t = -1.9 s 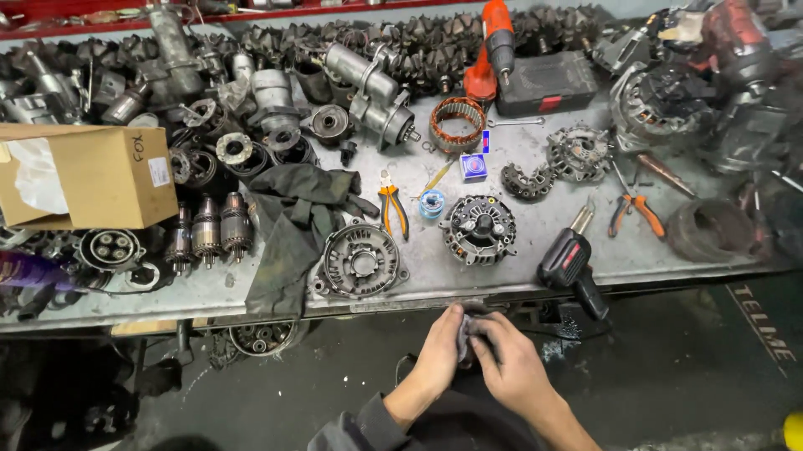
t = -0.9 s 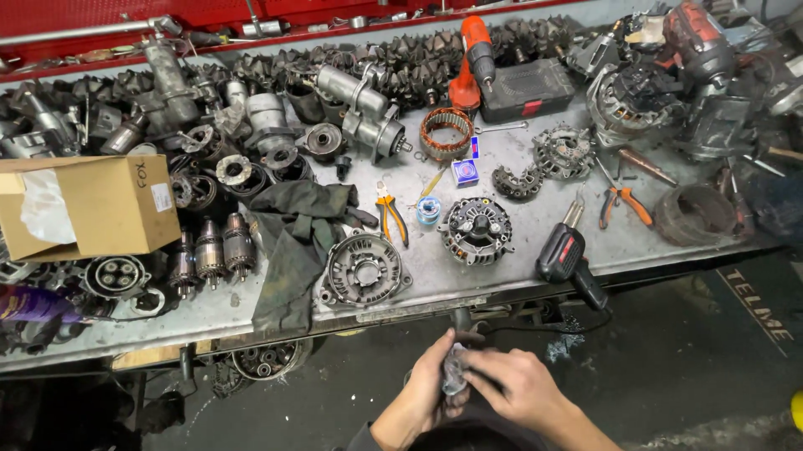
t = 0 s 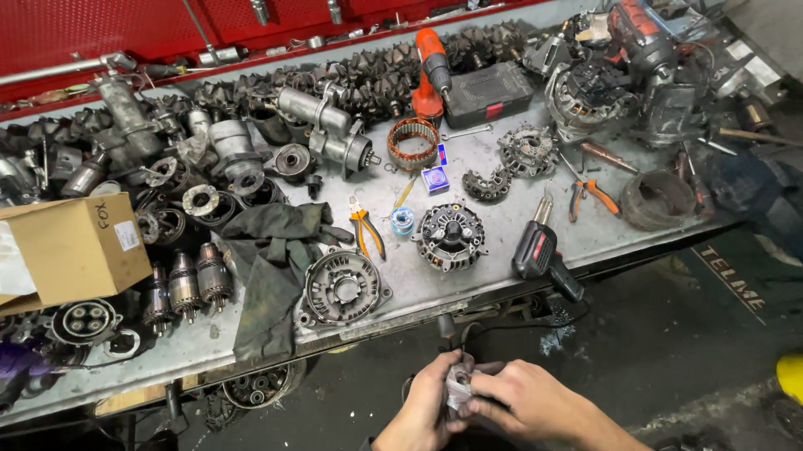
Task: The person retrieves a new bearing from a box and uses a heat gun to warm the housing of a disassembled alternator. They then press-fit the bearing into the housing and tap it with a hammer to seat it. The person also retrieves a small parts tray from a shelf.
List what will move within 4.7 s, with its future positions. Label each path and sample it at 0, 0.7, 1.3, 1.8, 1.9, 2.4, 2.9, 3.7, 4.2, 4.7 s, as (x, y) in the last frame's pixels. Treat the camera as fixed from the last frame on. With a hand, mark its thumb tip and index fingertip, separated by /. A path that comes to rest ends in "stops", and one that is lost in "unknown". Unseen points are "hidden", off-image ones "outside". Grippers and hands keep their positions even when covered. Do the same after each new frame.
red-sealed ball bearing: (459, 383) (457, 404) (441, 369) (442, 358) (455, 355) (535, 301) (508, 281) (361, 267) (351, 267) (345, 267)
clear plastic wrapper: (457, 390) (458, 407) (442, 369) (445, 361) (455, 360) (431, 298) (408, 261) (370, 200) stops
aluminium alternator housing: (344, 288) (344, 288) (344, 288) (344, 288) (344, 288) (344, 288) (344, 288) (347, 275) (343, 268) (343, 268)
left hand: (456, 353)/(468, 368) (466, 436)/(463, 393) (452, 377)/(444, 355) (445, 364)/(440, 331) (451, 358)/(450, 330) (424, 283)/(425, 282) (341, 252)/(337, 242) (301, 273)/(292, 276) (297, 296)/(294, 292) (298, 337)/(302, 336)
right hand: (471, 410)/(474, 399) (475, 413)/(479, 399) (454, 394)/(465, 383) (472, 375)/(479, 354) (472, 365)/(474, 342) (552, 297)/(530, 297) (527, 278)/(507, 277) (357, 286)/(361, 256) (353, 284)/(348, 254) (350, 285)/(343, 259)

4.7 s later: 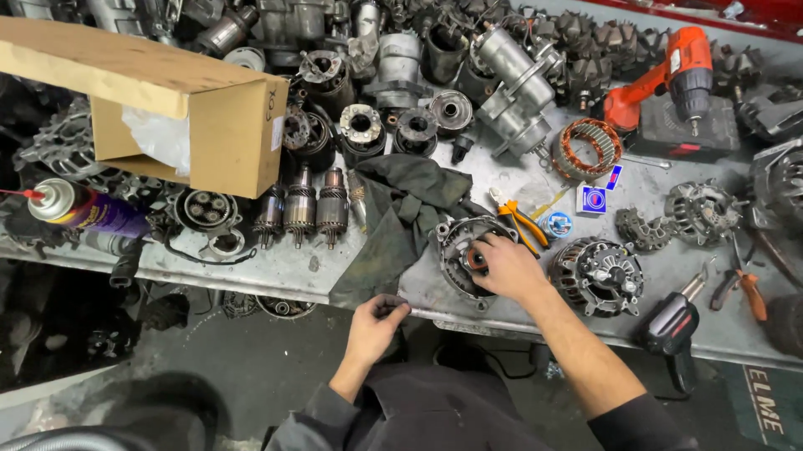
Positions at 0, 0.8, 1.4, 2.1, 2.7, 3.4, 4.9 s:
left hand: (405, 307)/(405, 306) (414, 319)/(412, 315) (417, 320)/(414, 317) (414, 322)/(412, 316) (435, 312)/(427, 295) (462, 288)/(425, 228) (461, 285)/(419, 239)

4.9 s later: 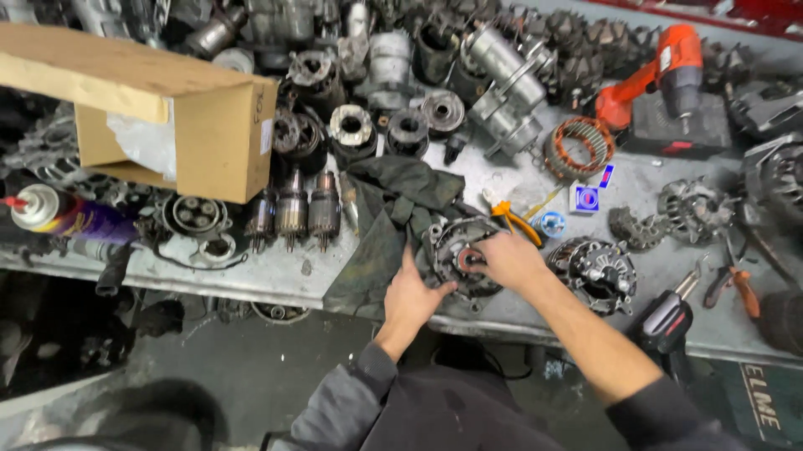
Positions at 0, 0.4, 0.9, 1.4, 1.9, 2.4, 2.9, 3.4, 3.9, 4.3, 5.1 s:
red-sealed ball bearing: (470, 259) (468, 274) (461, 297) (464, 311) (454, 336) (454, 342) (453, 352) (452, 355) (455, 357) (452, 354) (456, 343)
aluminium alternator housing: (464, 257) (460, 271) (457, 298) (459, 316) (452, 335) (451, 345) (449, 350) (449, 352) (452, 356) (451, 352) (452, 342)
left hand: (453, 288)/(411, 243) (437, 284)/(424, 263) (455, 288)/(438, 275) (464, 327)/(440, 288) (455, 326)/(427, 305) (451, 359)/(428, 314) (450, 361)/(425, 318) (452, 350)/(422, 319) (452, 374)/(426, 320) (454, 346)/(425, 318) (454, 337)/(430, 313)
right hand: (473, 268)/(483, 254) (482, 269)/(509, 228) (470, 299)/(491, 274) (469, 324)/(489, 289) (461, 330)/(474, 310) (461, 360)/(475, 327) (461, 361)/(468, 332) (461, 358)/(472, 331) (462, 374)/(473, 337) (463, 353)/(477, 330) (463, 339)/(478, 320)

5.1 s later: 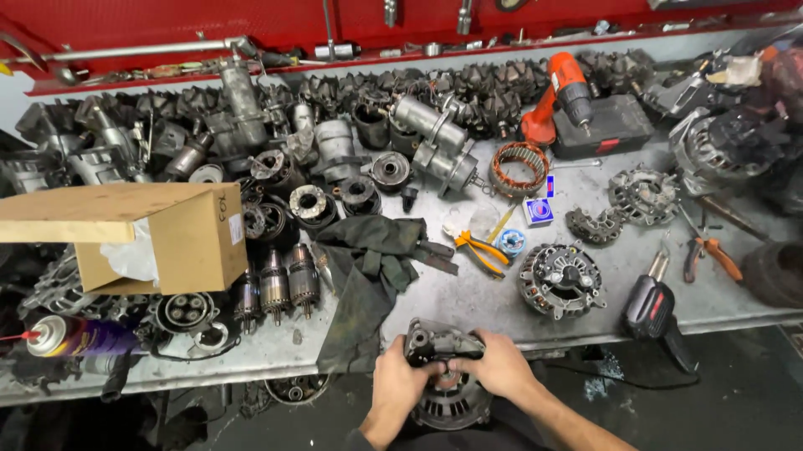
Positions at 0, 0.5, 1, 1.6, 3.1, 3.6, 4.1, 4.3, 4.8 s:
red-sealed ball bearing: (447, 373) (447, 380) (445, 379) (442, 375) hidden hidden (380, 360) (388, 362) (409, 386)
aluminium alternator housing: (448, 375) (449, 383) (445, 382) (444, 378) hidden hidden (380, 351) (392, 361) (419, 386)
heavy steel socket tool: (335, 51) (335, 51) (335, 51) hidden (341, 63) (357, 62) (449, 145) (411, 254) (386, 386)
left hand: (442, 368)/(416, 350) (446, 402)/(415, 355) (441, 372)/(411, 350) (443, 392)/(410, 340) unknown
right hand: (452, 368)/(465, 346) (460, 399)/(465, 364) (449, 372)/(466, 351) (453, 393)/(458, 362) (356, 62)/(357, 66) (364, 59)/(371, 62) (455, 119)/(451, 127) (413, 246)/(411, 225) (415, 378)/(415, 348)

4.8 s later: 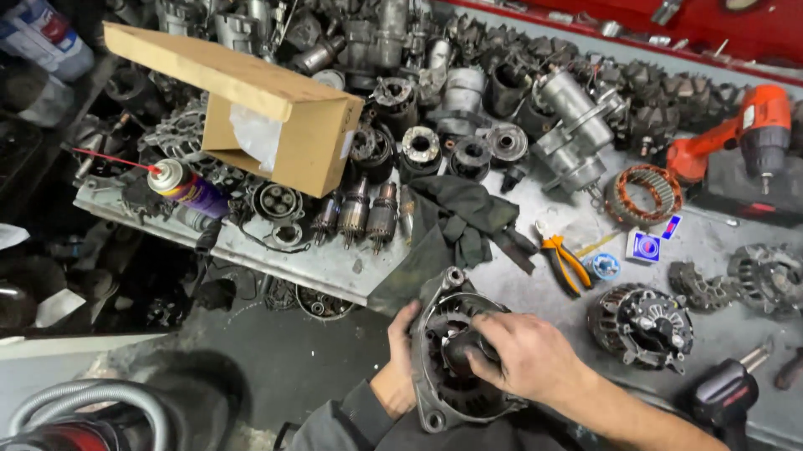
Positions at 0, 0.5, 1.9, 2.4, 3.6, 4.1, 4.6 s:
red-sealed ball bearing: (457, 353) (464, 356) (471, 396) (466, 381) (490, 301) (492, 290) (497, 292)
aluminium alternator housing: (467, 357) (471, 359) (478, 396) (472, 390) (495, 301) (496, 289) (500, 285)
heavy steel socket tool: (472, 350) (508, 357) (503, 416) (475, 406) (605, 341) (599, 341) (517, 276)
left hand: (411, 300)/(462, 305) (421, 307)/(471, 315) (431, 334)/(483, 350) (421, 335)/(475, 344) (488, 276)/(494, 263) (480, 257)/(469, 250) (508, 336)/(465, 252)
right hand: (474, 350)/(484, 323) (505, 360)/(517, 337) (510, 399)/(521, 376) (475, 411)/(485, 390) (594, 335)/(616, 330) (588, 346)/(608, 336) (503, 281)/(513, 267)

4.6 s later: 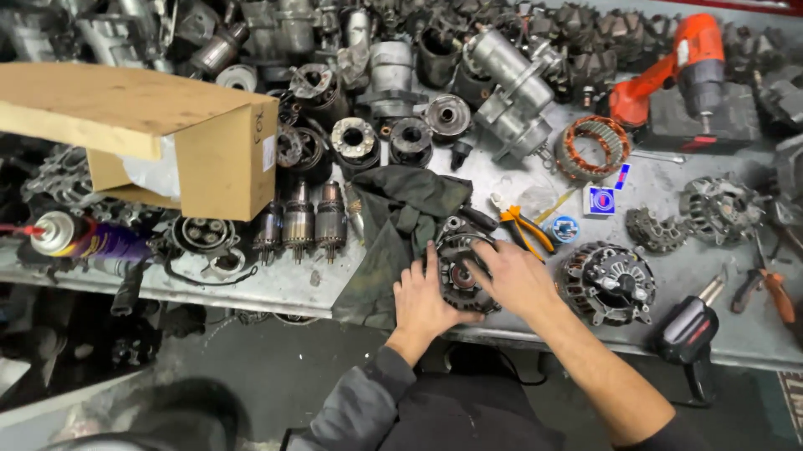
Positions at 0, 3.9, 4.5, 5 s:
heavy steel socket tool: (479, 266) (531, 307) (534, 306) (546, 311)
right hand: (468, 268)/(477, 250) (542, 303)/(546, 293) (543, 305)/(547, 298) (550, 310)/(557, 298)

